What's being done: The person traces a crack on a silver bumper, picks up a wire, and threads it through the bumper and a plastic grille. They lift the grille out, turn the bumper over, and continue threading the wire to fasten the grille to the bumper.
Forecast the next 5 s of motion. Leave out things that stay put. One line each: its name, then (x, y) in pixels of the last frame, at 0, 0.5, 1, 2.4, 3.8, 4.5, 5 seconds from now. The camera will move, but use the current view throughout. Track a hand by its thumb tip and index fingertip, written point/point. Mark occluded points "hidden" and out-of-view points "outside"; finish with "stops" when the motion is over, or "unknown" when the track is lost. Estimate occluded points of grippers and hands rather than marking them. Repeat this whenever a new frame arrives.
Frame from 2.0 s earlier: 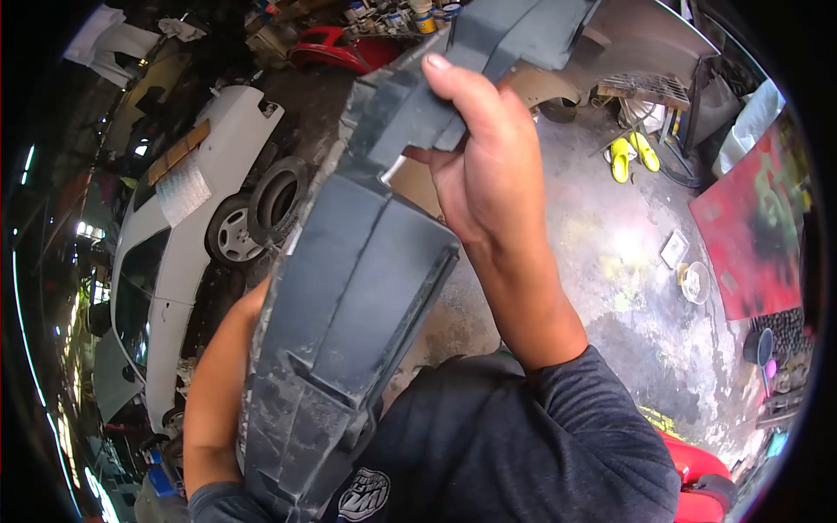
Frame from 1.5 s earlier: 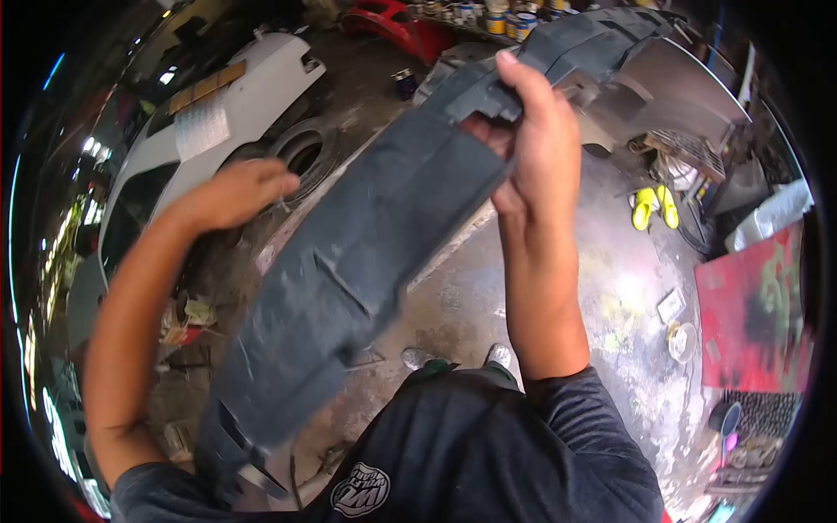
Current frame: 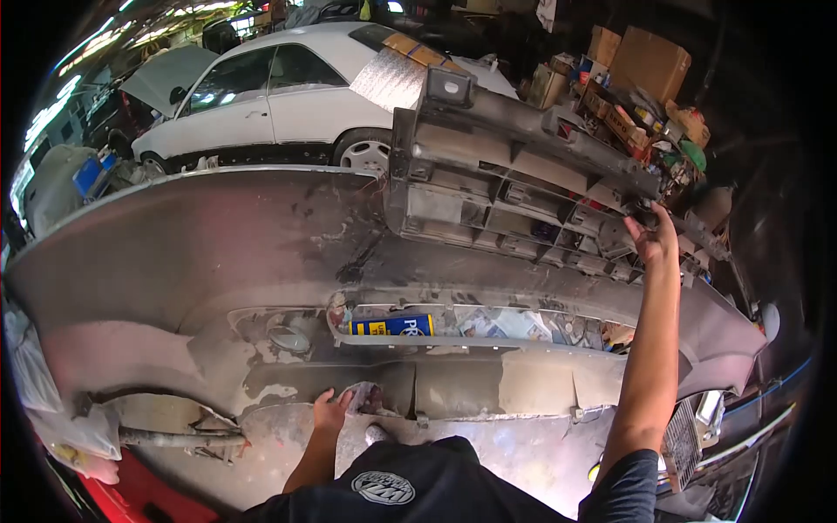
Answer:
silver car bumper: (418, 281) (419, 260) (403, 276) (439, 280) (431, 248) stops
dark plastic grille: (549, 196) (508, 201) (470, 240) (478, 242) (452, 220) stops
left hand: (331, 389)/(334, 382) (326, 388)/(327, 387) (331, 362)/(328, 373) (352, 329)/(309, 337) (184, 349)/(189, 349) (235, 204)/(234, 209) (321, 158)/(321, 165)
right hand: (650, 200)/(643, 203) (556, 175)/(556, 185) (509, 203)/(512, 214) (444, 291)/(447, 282) (202, 246)/(209, 245) (218, 118)/(229, 112) (275, 99)/(290, 100)

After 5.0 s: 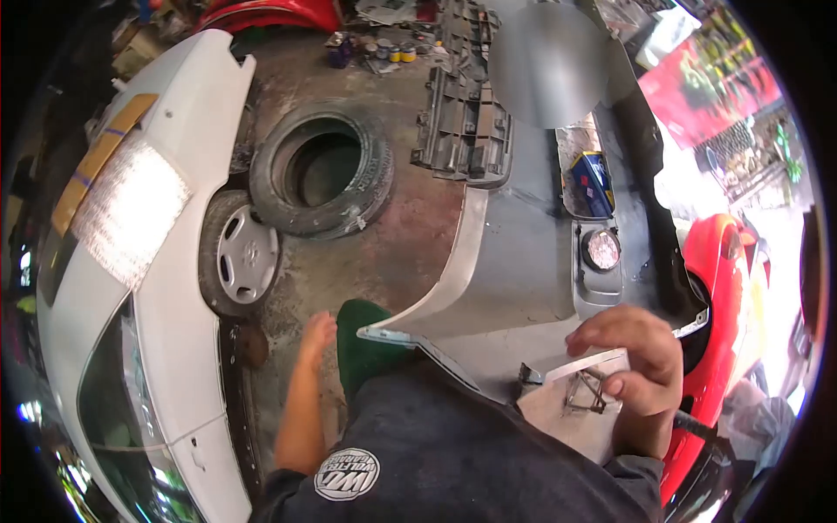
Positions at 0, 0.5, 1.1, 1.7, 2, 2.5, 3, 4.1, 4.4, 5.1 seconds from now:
left hand: (325, 313)/(328, 313) (399, 202)/(399, 196) (463, 193)/(463, 199) (465, 192)/(463, 198) (465, 190)/(464, 191) (462, 183)/(469, 191) (464, 182)/(468, 189) (467, 187)/(466, 183) stops
right hand: (605, 393)/(587, 342) (456, 239)/(466, 214) (486, 186)/(487, 183) (471, 189)/(473, 188) (470, 187)/(472, 187) (468, 189)/(471, 189) (474, 191)/(476, 193) (476, 182)/(477, 184) (478, 186)/(479, 187) (475, 186)/(473, 190)

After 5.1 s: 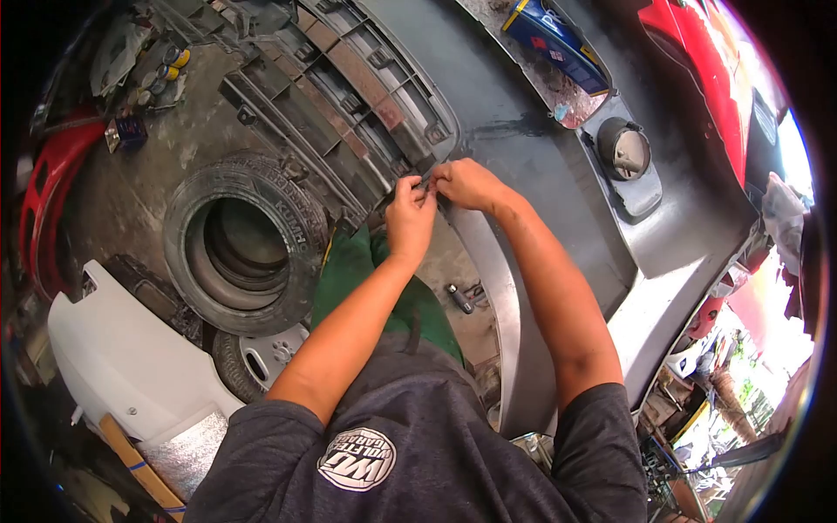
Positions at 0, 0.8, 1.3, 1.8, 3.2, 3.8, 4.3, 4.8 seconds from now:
silver car bumper: (458, 59) (458, 59) (458, 59) (458, 59) (458, 59) (458, 30) (451, 30) (450, 32)
dark plastic grille: (314, 78) (314, 78) (314, 78) (314, 78) (345, 57) (354, 56) (350, 54) (364, 60)
short thin wire: (428, 184) (423, 189) (423, 189) (417, 179) (408, 192) stops
left hand: (433, 193)/(417, 184) (420, 190)/(416, 179) (425, 177)/(421, 175) (424, 178)/(422, 178) (422, 170)/(462, 176) (428, 176)/(460, 176) (422, 179)/(447, 179) (427, 182)/(446, 183)
right hand: (438, 186)/(434, 185) (447, 194)/(447, 180) (448, 193)/(447, 188) (444, 184)/(445, 180) (462, 223)/(441, 213) (453, 224)/(436, 210) (459, 224)/(442, 211) (463, 228)/(451, 213)

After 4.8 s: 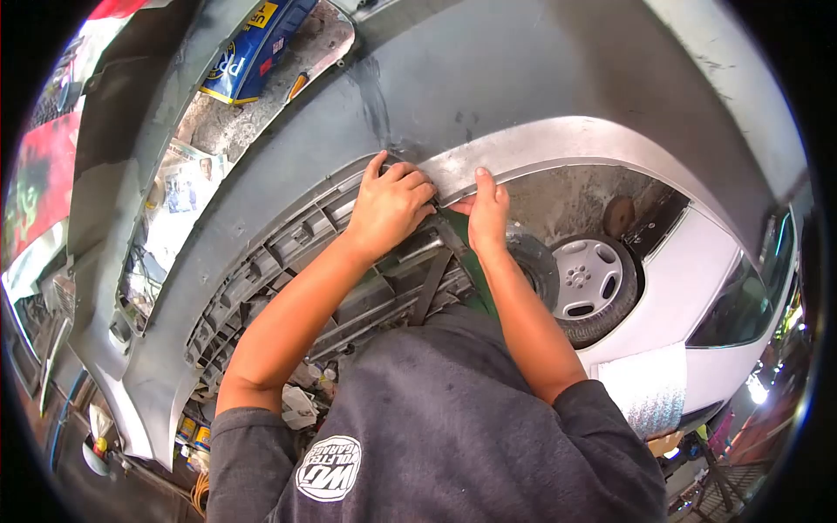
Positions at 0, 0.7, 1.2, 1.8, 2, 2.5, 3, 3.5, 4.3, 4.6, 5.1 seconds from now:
silver car bumper: (262, 177) (266, 175) (273, 174) (275, 163) (269, 166) stops
dark plastic grille: (307, 275) (309, 276) (313, 271) (317, 270) (312, 272) (311, 272) (310, 277) (294, 305) (294, 305) (300, 305) (349, 251)
short thin wire: (442, 207) (437, 206) (437, 206) (437, 207) (439, 206) (432, 198) (433, 201) (428, 201) (429, 203) (424, 201) (423, 198)
left hand: (427, 212)/(429, 193) (426, 210)/(431, 195) (430, 204)/(432, 200) (429, 204)/(431, 200) (430, 202)/(432, 198) (429, 202)/(430, 196) (431, 198)/(426, 191) (357, 245)/(338, 232) (302, 270)/(288, 287) (341, 240)/(318, 260) (334, 239)/(318, 241)
right hand: (482, 168)/(464, 171) (476, 170)/(458, 173) (476, 169)/(461, 174) (471, 172)/(457, 181) (471, 173)/(461, 185) (445, 198)/(445, 193) (447, 206)/(446, 202) (434, 212)/(434, 207) (422, 201)/(424, 203) stops

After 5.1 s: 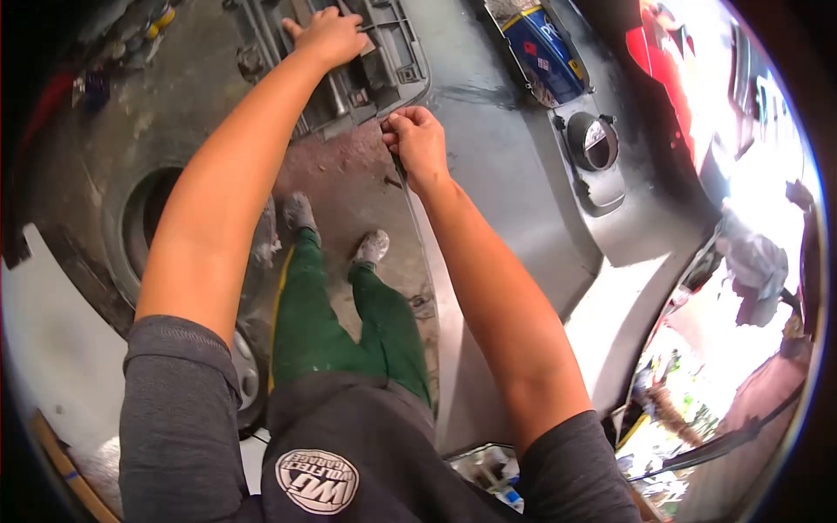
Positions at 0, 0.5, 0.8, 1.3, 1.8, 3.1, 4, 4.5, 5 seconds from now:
dark plastic grille: (333, 46) (319, 20) (309, 8) (299, 11) (313, 15) (314, 27) (318, 30) stops
left hand: (359, 33)/(354, 20) (362, 41)/(355, 29) (361, 42)/(355, 28) (354, 107)/(349, 105) (359, 106)/(369, 104) (372, 122)/(381, 127) stops
right hand: (394, 116)/(390, 118) (393, 118)/(388, 123) (393, 120)/(396, 116) (390, 115)/(395, 116) (394, 114)/(395, 118) (402, 128)/(389, 117) (402, 128)/(389, 118) (404, 132)/(395, 125) (406, 133)/(409, 113)

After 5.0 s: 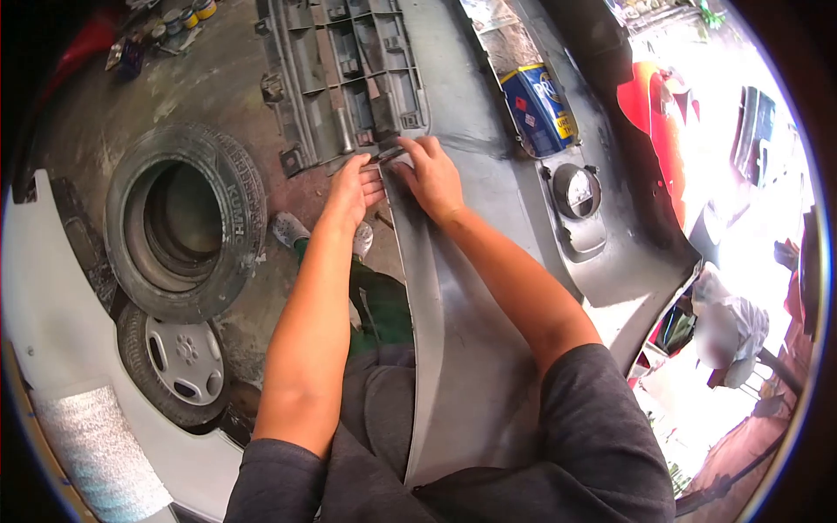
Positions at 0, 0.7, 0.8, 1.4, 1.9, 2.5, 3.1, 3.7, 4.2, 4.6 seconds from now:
left hand: (367, 153)/(377, 159) (367, 154)/(375, 156) (368, 154)/(376, 157) (365, 152)/(377, 157) (387, 176)/(363, 157) (380, 164)/(375, 156) stops
right hand: (397, 166)/(403, 149) (398, 163)/(394, 154) (399, 162)/(393, 154) (399, 164)/(388, 151) (396, 163)/(386, 152) (395, 163)/(386, 150) (396, 163)/(389, 160) (391, 157)/(387, 161) (403, 161)/(396, 146) (409, 163)/(393, 157)

